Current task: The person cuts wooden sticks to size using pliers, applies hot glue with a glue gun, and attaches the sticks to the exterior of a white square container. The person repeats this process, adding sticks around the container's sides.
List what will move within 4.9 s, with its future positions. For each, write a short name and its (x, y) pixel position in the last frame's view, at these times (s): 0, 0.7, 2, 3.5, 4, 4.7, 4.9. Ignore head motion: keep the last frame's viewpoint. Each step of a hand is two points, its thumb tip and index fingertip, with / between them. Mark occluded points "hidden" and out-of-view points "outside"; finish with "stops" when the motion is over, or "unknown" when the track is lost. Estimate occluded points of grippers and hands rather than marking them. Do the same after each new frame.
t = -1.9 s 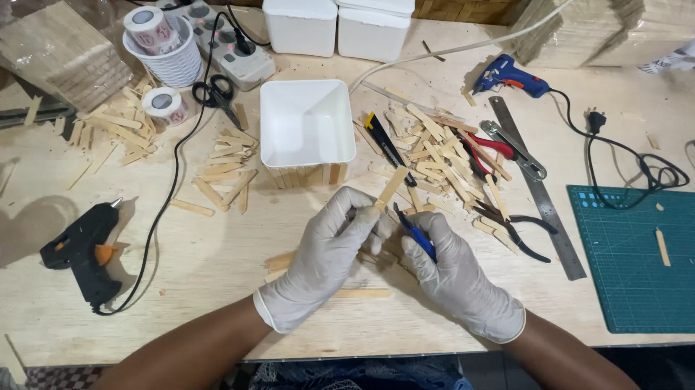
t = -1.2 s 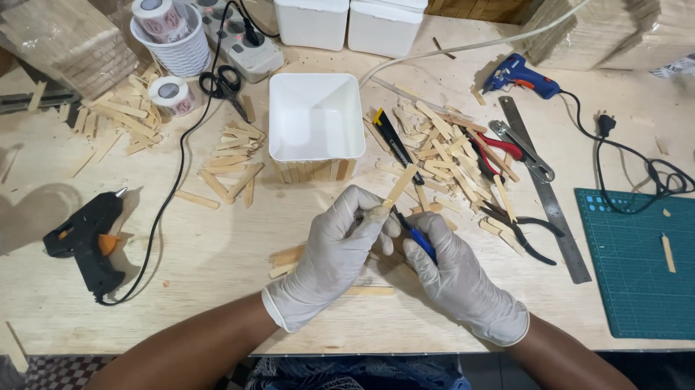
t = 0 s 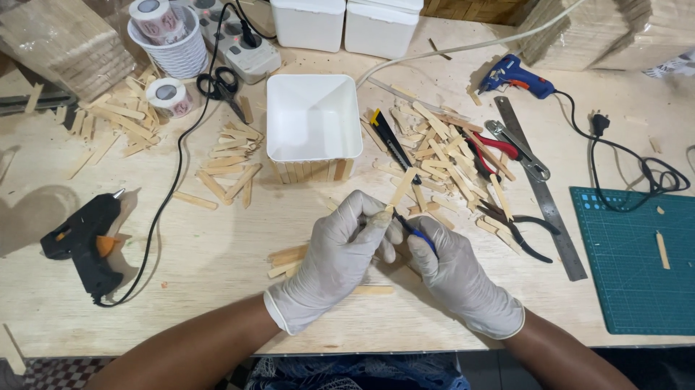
wooden craft stick: (401, 190) (385, 208) (391, 184) (398, 190) (401, 192) (389, 184) (418, 209)
blue-handled cutting pliers: (415, 232) (411, 243) (412, 227) (413, 228) (418, 235) (461, 207) (464, 202)
left hand: (390, 212)/(390, 227) (413, 226)/(408, 225) (389, 209)/(387, 221) (396, 216)/(395, 224) (399, 222)/(391, 231) (364, 192)/(382, 215) (386, 213)/(389, 220)
right hand: (412, 235)/(407, 232) (404, 238)/(410, 236) (399, 234)/(405, 230) (408, 231)/(406, 223) (407, 237)/(409, 229) (419, 216)/(425, 205) (410, 217)/(425, 192)

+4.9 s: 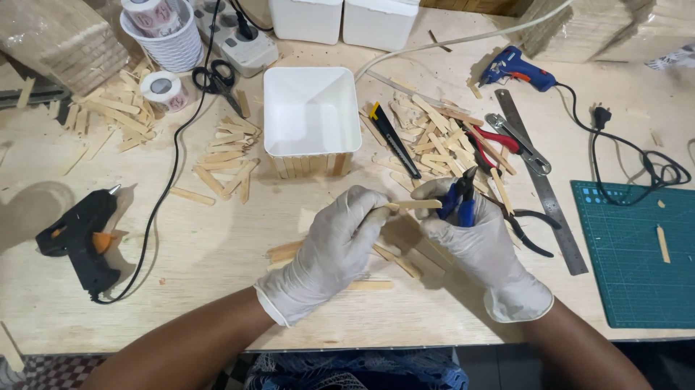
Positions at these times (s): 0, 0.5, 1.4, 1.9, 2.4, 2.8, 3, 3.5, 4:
wooden craft stick: (415, 204) (409, 208) (364, 195) (363, 187) (361, 172) (329, 169) (195, 252) (77, 361) (86, 296)
blue-handled cutting pliers: (460, 197) (459, 196) (441, 213) stops
black hot glue gun: (79, 236) (79, 236) (79, 236) (79, 236) (79, 236) (79, 236) (79, 236) (79, 236) (102, 193)
left hand: (383, 208)/(385, 216) (375, 215)/(381, 221) (380, 189)/(385, 178) (362, 180)/(362, 166) (355, 178)/(351, 161) (324, 184)/(332, 203) (189, 249)/(230, 250) outside/(95, 377) (77, 319)/(78, 309)
right hand: (407, 213)/(422, 187) (399, 194)/(405, 193) (435, 222)/(442, 191) (408, 236)/(429, 172) (367, 199)/(373, 191) (341, 184)/(342, 186) (312, 225)/(313, 227) (81, 289)/(130, 225) (119, 228)/(145, 198)

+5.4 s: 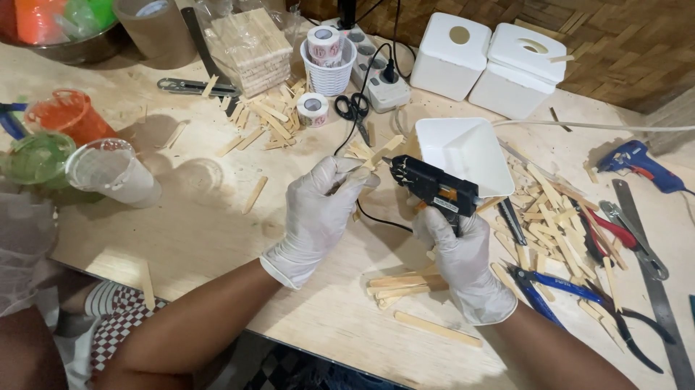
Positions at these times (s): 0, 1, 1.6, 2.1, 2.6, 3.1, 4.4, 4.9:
wooden craft stick: (382, 153) (382, 154) (379, 153) (378, 152) (218, 70) (349, 177) (588, 196) (537, 230)
black hot glue gun: (437, 188) (434, 187) (433, 186) (419, 189) (307, 207) (287, 195) stops
white square container with stick cladding: (464, 159) (464, 159) (464, 159) (464, 159) (464, 159) (464, 159) (472, 162) (495, 184)
left hand: (366, 172)/(365, 171) (368, 174)/(367, 172) (368, 175)/(366, 172) (364, 173)/(361, 171) (213, 113)/(213, 109) (339, 203)/(332, 193) (499, 223)/(497, 190) (517, 241)/(517, 212)
right hand: (419, 206)/(422, 222) (419, 206)/(417, 227) (419, 207)/(409, 216) (407, 206)/(412, 197) (332, 235)/(318, 190) (333, 222)/(342, 210) (566, 215)/(578, 205) (547, 246)/(562, 238)

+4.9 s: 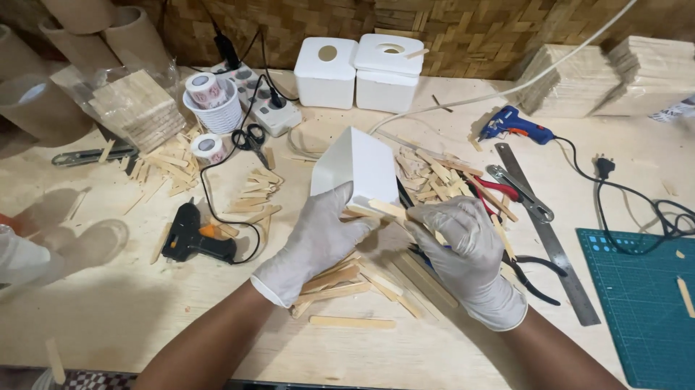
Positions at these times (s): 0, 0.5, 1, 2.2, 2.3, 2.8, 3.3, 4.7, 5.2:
wooden craft stick: (389, 209) (378, 212) (378, 210) (378, 208) (378, 208) (376, 210) (373, 203) (375, 212) (375, 210)
left hand: (382, 223)/(381, 198) (388, 223)/(383, 206) (391, 208)/(371, 216) (378, 205)/(368, 217) (378, 205)/(367, 217) (376, 207)/(362, 218) (381, 202)/(367, 206) (390, 210)/(374, 216) (375, 214)/(369, 213)
right hand: (402, 221)/(407, 211) (394, 222)/(401, 215) (398, 220)/(401, 213) (401, 219)/(399, 215) (403, 219)/(399, 216) (396, 223)/(395, 217) (401, 214)/(407, 205) (389, 220)/(402, 198) (397, 218)/(405, 192)

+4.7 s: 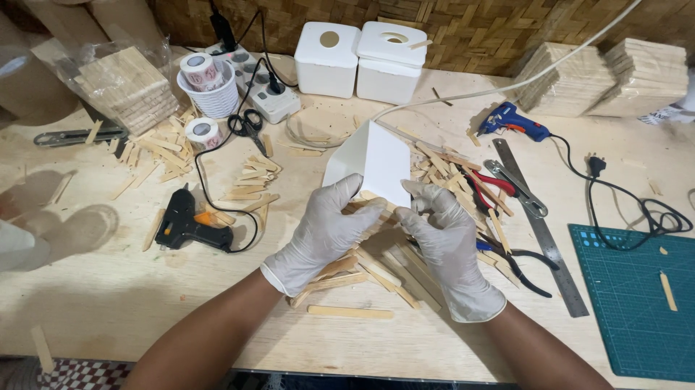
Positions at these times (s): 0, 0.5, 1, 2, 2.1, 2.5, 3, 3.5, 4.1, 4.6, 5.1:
wooden craft stick: (379, 203) (379, 201) (379, 205) (378, 203) (379, 203) (378, 203) (379, 205) (381, 204) (322, 161) (329, 177) (327, 200)
white square container with stick cladding: (369, 173) (370, 174) (369, 175) (373, 176) (373, 176) (372, 176) (372, 177) (372, 177) (306, 130) (305, 148) (323, 162)
left hand: (395, 200)/(379, 206) (379, 204)/(373, 203) (399, 206)/(383, 205) (381, 208)/(380, 199) (374, 205)/(375, 197) (379, 202)/(382, 200) (393, 210)/(389, 195) (391, 208)/(388, 190) (331, 166)/(320, 149) (329, 186)/(328, 164) (320, 200)/(331, 176)
right hand: (393, 211)/(406, 189) (400, 209)/(409, 184) (395, 213)/(409, 187) (400, 212)/(406, 183) (397, 214)/(408, 184) (396, 212)/(407, 183) (415, 204)/(410, 181) (419, 205)/(411, 183) (433, 186)/(412, 182) (366, 208)/(358, 198) (409, 195)/(414, 186)

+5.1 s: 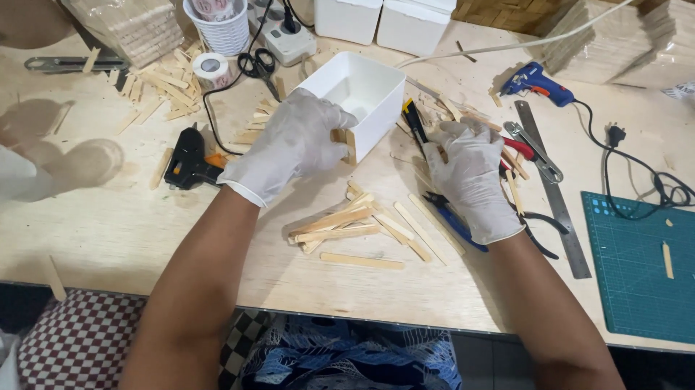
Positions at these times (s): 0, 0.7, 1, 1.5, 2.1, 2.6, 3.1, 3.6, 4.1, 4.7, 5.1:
wooden craft stick: (351, 146) (342, 164) (342, 159) (342, 161) (360, 166) (366, 170) (358, 159) (344, 139) (342, 121) (361, 137) hidden
white square container with stick cladding: (350, 104) (353, 114) (353, 111) (352, 111) (359, 114) (365, 118) (357, 108) (346, 79) (324, 70) (349, 84) (358, 82)
left hand: (345, 145)/(356, 121) (342, 153)/(351, 136) (338, 171)/(350, 140) (338, 178)/(341, 158) (359, 180)/(357, 161) (360, 188)/(358, 168) (355, 169)/(353, 151) (341, 138)/(337, 132) (348, 119)/(344, 103) (352, 150)/(354, 122) (391, 122)/(382, 120)
right hand: (429, 151)/(435, 142) (428, 154)/(439, 143) (428, 156)/(439, 141) (428, 158)/(439, 142) (386, 170)/(390, 158) (381, 166)/(382, 157) (421, 136)/(423, 139) (434, 137)/(450, 149) (429, 140)/(434, 138) (445, 137)/(450, 129) (467, 120)/(448, 124)

